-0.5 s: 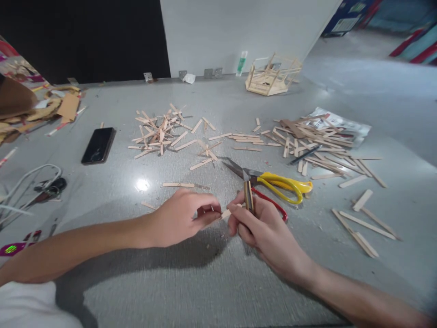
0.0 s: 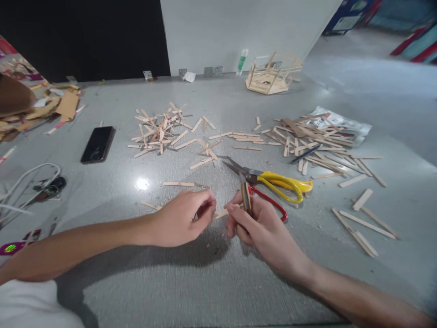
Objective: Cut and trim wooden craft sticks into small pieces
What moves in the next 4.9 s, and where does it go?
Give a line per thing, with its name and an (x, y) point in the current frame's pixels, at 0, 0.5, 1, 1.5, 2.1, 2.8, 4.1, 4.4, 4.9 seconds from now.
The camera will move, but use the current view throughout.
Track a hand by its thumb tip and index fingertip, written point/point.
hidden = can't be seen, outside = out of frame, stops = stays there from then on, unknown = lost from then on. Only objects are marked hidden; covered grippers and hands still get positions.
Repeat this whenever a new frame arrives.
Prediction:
wooden craft stick: (221, 213) (222, 201) (230, 207) (231, 197) (217, 179) (215, 184) (212, 186) stops
utility knife: (246, 198) (262, 188) (266, 189) (262, 189) (239, 203) (234, 210) (234, 205) stops
left hand: (216, 211)/(211, 218) (219, 208)/(220, 205) (228, 210)/(233, 211) (223, 202)/(221, 215) (205, 190)/(202, 207) (203, 193)/(199, 207) (208, 192)/(203, 209) (209, 190)/(202, 210) (206, 192)/(201, 209)
right hand: (225, 201)/(230, 213) (242, 190)/(239, 195) (244, 194)/(241, 203) (247, 191)/(243, 191) (242, 208)/(227, 188) (229, 202)/(213, 198) (248, 212)/(226, 194) (246, 209)/(226, 193) (246, 209)/(224, 194)

